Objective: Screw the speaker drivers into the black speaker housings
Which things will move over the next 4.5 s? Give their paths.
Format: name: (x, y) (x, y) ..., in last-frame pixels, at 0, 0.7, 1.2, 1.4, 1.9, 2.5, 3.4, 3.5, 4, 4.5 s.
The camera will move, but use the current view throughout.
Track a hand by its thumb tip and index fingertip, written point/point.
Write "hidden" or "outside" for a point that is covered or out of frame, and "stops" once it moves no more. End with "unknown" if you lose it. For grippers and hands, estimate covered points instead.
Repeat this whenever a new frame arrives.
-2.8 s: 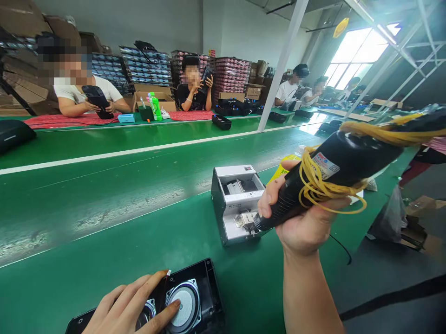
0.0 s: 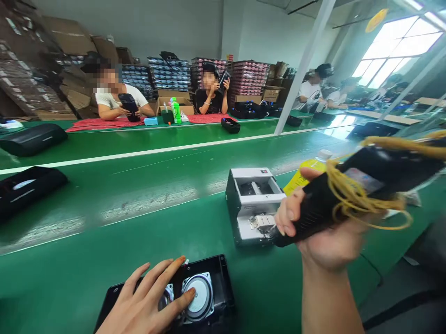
black electric screwdriver with yellow cord: (348, 190) (229, 215) (223, 216) (221, 217) (216, 232) (214, 232) (353, 195) (353, 197) (352, 215) (227, 231)
left hand: (176, 315)/(193, 292) outside/(196, 293) outside/(196, 293) outside/(197, 293) outside/(197, 292) outside/(196, 294) (176, 317)/(198, 298) (177, 321)/(198, 297) outside/(200, 301) outside/(205, 301)
right hand: (404, 204)/(304, 171) (251, 228)/(203, 210) (240, 225)/(201, 238) (239, 227)/(197, 217) (224, 239)/(187, 233) (234, 242)/(190, 221) (390, 211)/(310, 181) (379, 211)/(309, 182) (388, 222)/(305, 177) (251, 251)/(205, 203)

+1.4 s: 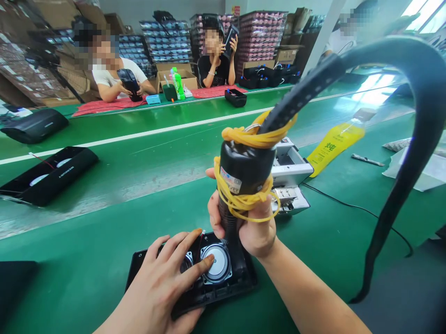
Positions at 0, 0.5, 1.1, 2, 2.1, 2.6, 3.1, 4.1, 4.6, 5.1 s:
black electric screwdriver with yellow cord: (241, 184) (236, 200) (235, 199) (441, 142) (442, 146) outside (263, 188) (220, 191) (216, 192) (214, 192)
left hand: (191, 294)/(215, 259) (187, 296)/(215, 258) (191, 291)/(214, 260) (197, 278)/(216, 263) (198, 281)/(216, 263) (188, 291)/(218, 265) (195, 311)/(223, 266) (199, 313)/(222, 265) stops
right hand: (266, 192)/(213, 186) (246, 207)/(203, 203) (263, 207)/(205, 189) outside/(360, 135) outside/(359, 136) unknown

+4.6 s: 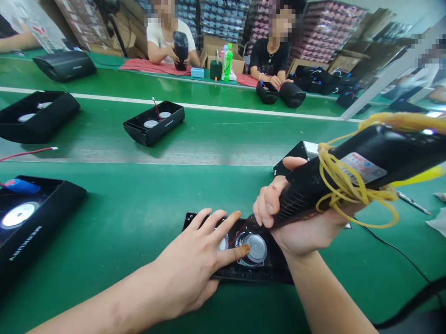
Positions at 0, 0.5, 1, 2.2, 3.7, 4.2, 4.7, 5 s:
black electric screwdriver with yellow cord: (334, 178) (329, 178) (333, 177) (328, 174) (299, 208) hidden outside outside
left hand: (218, 282)/(251, 250) (218, 281)/(250, 249) (215, 280)/(249, 249) (216, 278)/(250, 248) (223, 276)/(251, 247) (201, 249)/(221, 246) (215, 258)/(232, 248) (217, 261)/(234, 251)
right hand: (387, 191)/(283, 178) (381, 195)/(279, 169) (391, 189)/(290, 162) (390, 182)/(287, 158) (316, 202)/(253, 189) unknown

